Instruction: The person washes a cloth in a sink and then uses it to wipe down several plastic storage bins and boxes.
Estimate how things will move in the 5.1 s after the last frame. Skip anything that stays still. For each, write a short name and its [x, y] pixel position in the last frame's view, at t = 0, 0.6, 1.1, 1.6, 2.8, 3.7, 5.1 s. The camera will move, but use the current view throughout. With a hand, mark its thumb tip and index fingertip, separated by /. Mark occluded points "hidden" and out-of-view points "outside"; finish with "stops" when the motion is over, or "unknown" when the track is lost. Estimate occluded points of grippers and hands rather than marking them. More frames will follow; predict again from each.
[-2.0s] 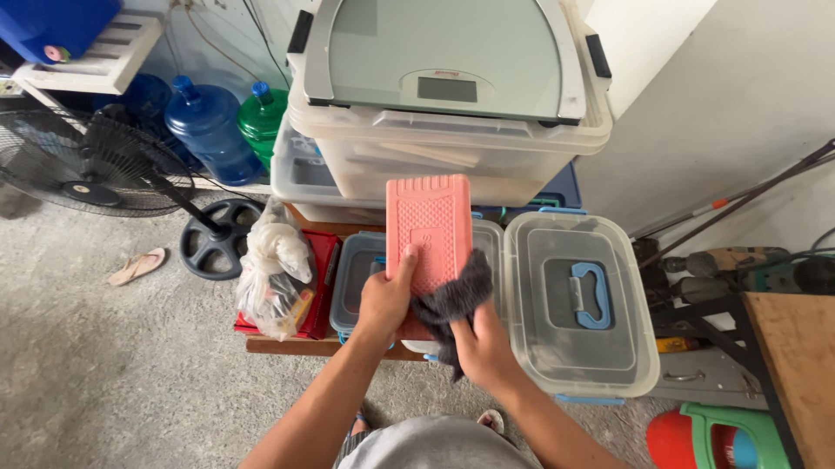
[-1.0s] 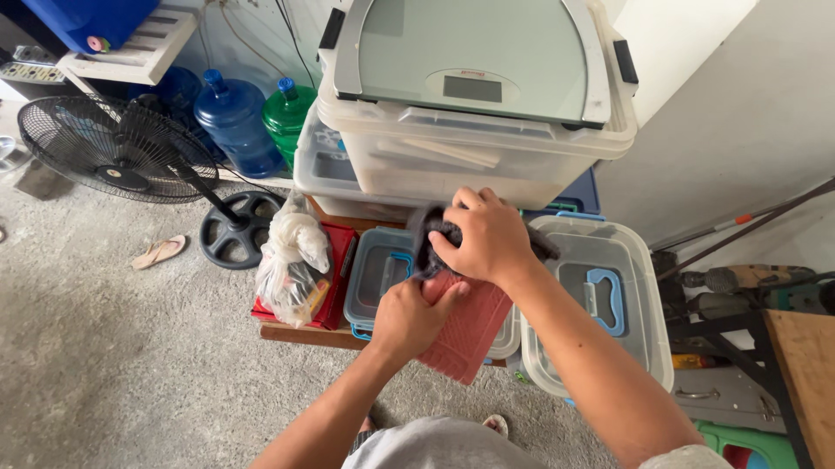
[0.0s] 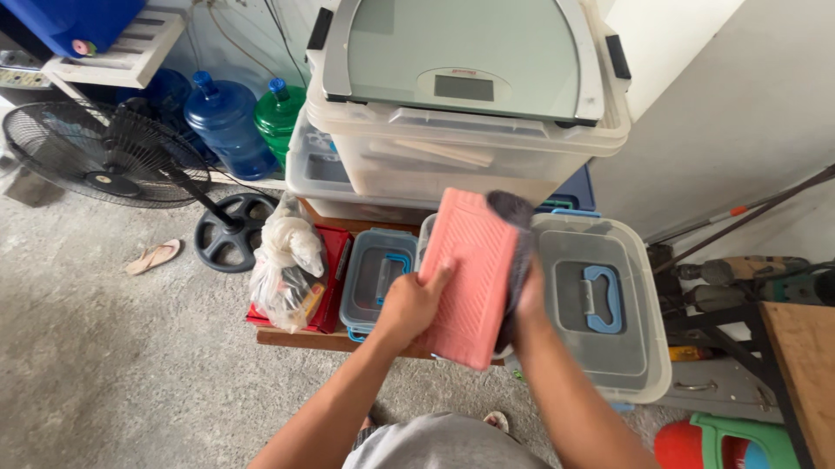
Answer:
pink plastic case: [470, 279] [465, 297] [425, 269] [471, 325] [455, 243] [453, 228] [525, 271]
dark grey cloth: [518, 248] [503, 252] [458, 269] [479, 285] [481, 263] [470, 254] [440, 279]
left hand: [449, 267]/[425, 294] [458, 291]/[431, 314] [424, 266]/[413, 289] [418, 273]/[419, 267] [428, 274]/[422, 271] [428, 264]/[431, 260] [443, 288]/[445, 301]
right hand: [534, 243]/[494, 236] [488, 218]/[493, 222] [447, 276]/[446, 273] [483, 304]/[468, 283] [458, 297]/[496, 260] [459, 280]/[488, 246] [431, 256]/[423, 256]

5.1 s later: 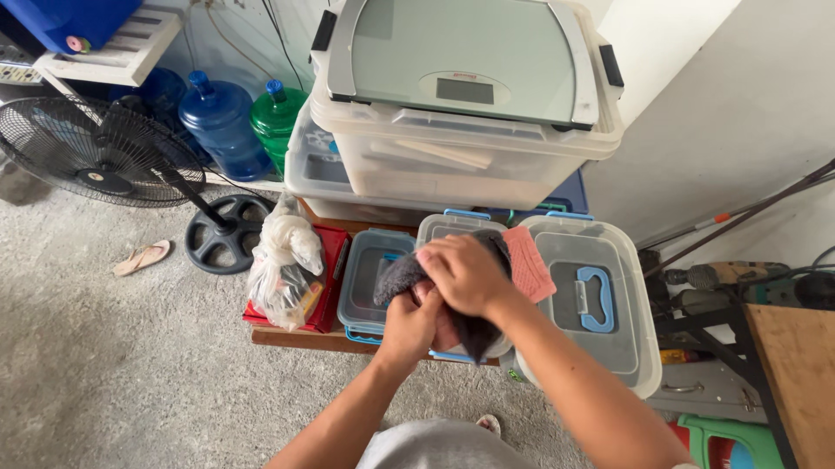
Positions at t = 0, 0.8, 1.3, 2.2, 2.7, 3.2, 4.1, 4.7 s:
pink plastic case: [519, 270] [455, 293] [461, 287] [460, 266] [418, 271] [442, 295] [564, 296] [568, 290]
dark grey cloth: [437, 276] [488, 267] [519, 271] [504, 265] [448, 261] [439, 230] [614, 295] [657, 301]
left hand: [440, 286]/[442, 300] [432, 279]/[420, 276] [410, 274]/[411, 267] [427, 285]/[425, 282] [410, 260]/[421, 270] [414, 263]/[422, 265] [558, 298]/[545, 279] [563, 301]/[538, 281]
right hand: [428, 253]/[421, 254] [472, 235]/[472, 238] [526, 252]/[510, 259] [497, 266]/[483, 269] [446, 298]/[456, 266] [433, 268]/[451, 212] [626, 298]/[621, 295] [706, 295]/[672, 272]

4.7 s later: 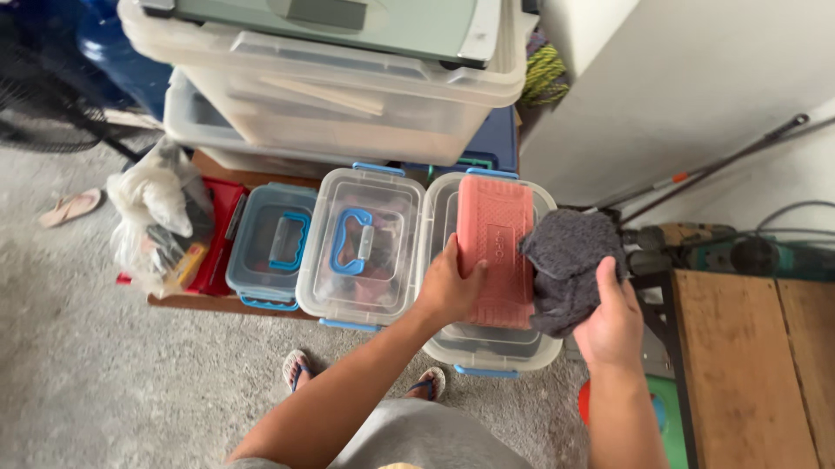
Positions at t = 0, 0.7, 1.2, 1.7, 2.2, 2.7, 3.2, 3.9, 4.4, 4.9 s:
pink plastic case: [496, 250] [525, 247] stops
dark grey cloth: [569, 264] [495, 238] [379, 252] [349, 278] [199, 266] outside outside outside outside outside
knotted plastic bag of items: [160, 218] [160, 218] [160, 218] [166, 224] [56, 281] outside outside outside outside outside
left hand: [483, 262]/[463, 241] [353, 250]/[345, 244] [224, 238]/[161, 218] [186, 221]/[163, 210] [91, 284]/[61, 281] outside outside outside outside outside
right hand: [614, 260]/[589, 235] [526, 223]/[495, 201] [409, 232]/[389, 222] [377, 262]/[367, 246] [197, 261]/[200, 246] outside outside outside outside outside

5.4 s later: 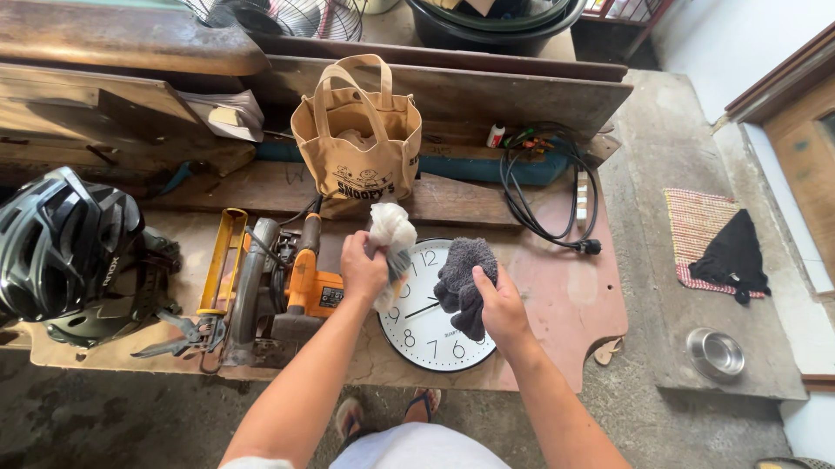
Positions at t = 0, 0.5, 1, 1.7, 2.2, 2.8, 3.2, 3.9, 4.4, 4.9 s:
dark grey cloth: [465, 283] [468, 277] [491, 334] outside outside hidden hidden hidden hidden hidden
knotted plastic bag of items: [391, 248] [396, 249] [404, 267] [404, 267] hidden hidden hidden hidden hidden hidden
left hand: [381, 247]/[373, 240] [393, 249]/[372, 240] [442, 301]/[426, 281] outside unknown
right hand: [477, 268]/[462, 260] [480, 262]/[466, 258] [511, 323]/[496, 306] outside outside unknown

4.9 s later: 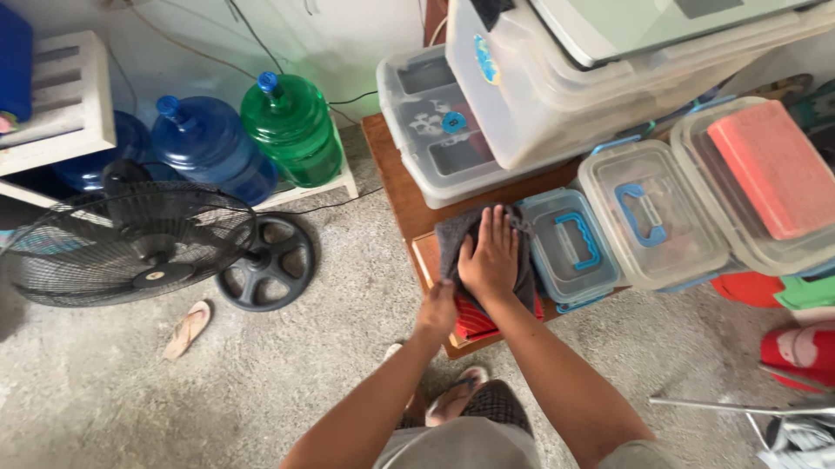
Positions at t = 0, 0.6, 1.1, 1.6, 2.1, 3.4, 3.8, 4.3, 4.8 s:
dark grey cloth: [483, 251] [480, 254] [489, 259] [489, 259] [467, 264] [474, 245] [492, 254] [477, 247] [492, 218]
red Cignal box: [483, 306] [483, 306] [483, 306] [476, 305] [451, 302] [459, 278] [469, 270] [514, 321] [495, 287]
left hand: [451, 282]/[444, 285] [482, 306]/[443, 292] [472, 311]/[444, 296] [476, 301]/[455, 292] [446, 293]/[423, 286] [452, 280]/[435, 241] [454, 286]/[438, 223] [487, 310]/[488, 268] [466, 280]/[443, 226]
right hand: [463, 240]/[484, 207] [459, 240]/[469, 208] [488, 292]/[498, 258] [490, 284]/[507, 255] [466, 300]/[483, 264] [504, 223]/[498, 195] [520, 246]/[523, 208] [453, 204]/[472, 204] [518, 199]/[510, 204]

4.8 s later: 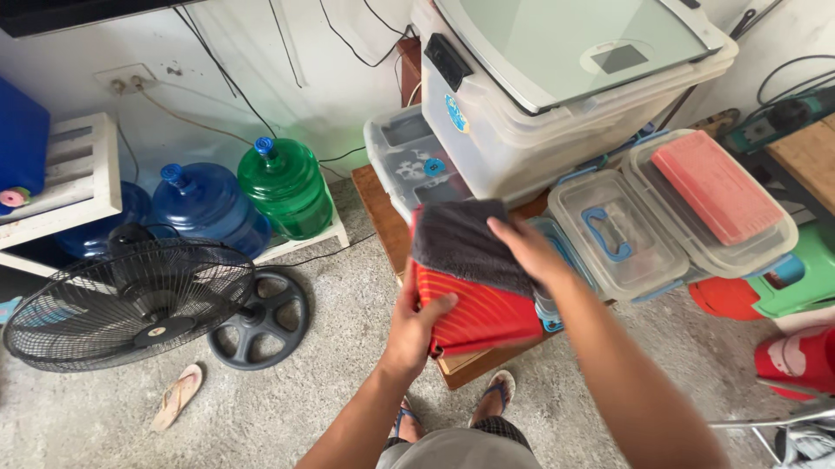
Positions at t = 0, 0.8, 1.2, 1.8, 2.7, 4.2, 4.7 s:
dark grey cloth: [470, 244] [507, 274] [492, 264] [498, 271] [478, 257] [491, 259] [532, 239]
red Cignal box: [476, 297] [453, 279] [449, 286] [458, 292] [452, 291] [444, 241] [449, 255]
left hand: [452, 298]/[427, 254] [377, 250]/[380, 241] [399, 261]/[395, 239] [408, 268]/[394, 230] [414, 272]/[395, 240] [415, 274]/[385, 259] [405, 274]/[385, 248]
right hand: [490, 224]/[485, 230] [535, 255]/[518, 242] [519, 242]/[500, 229] [518, 233]/[514, 230] [488, 233]/[505, 213] [516, 265]/[522, 238] [562, 221]/[533, 214]

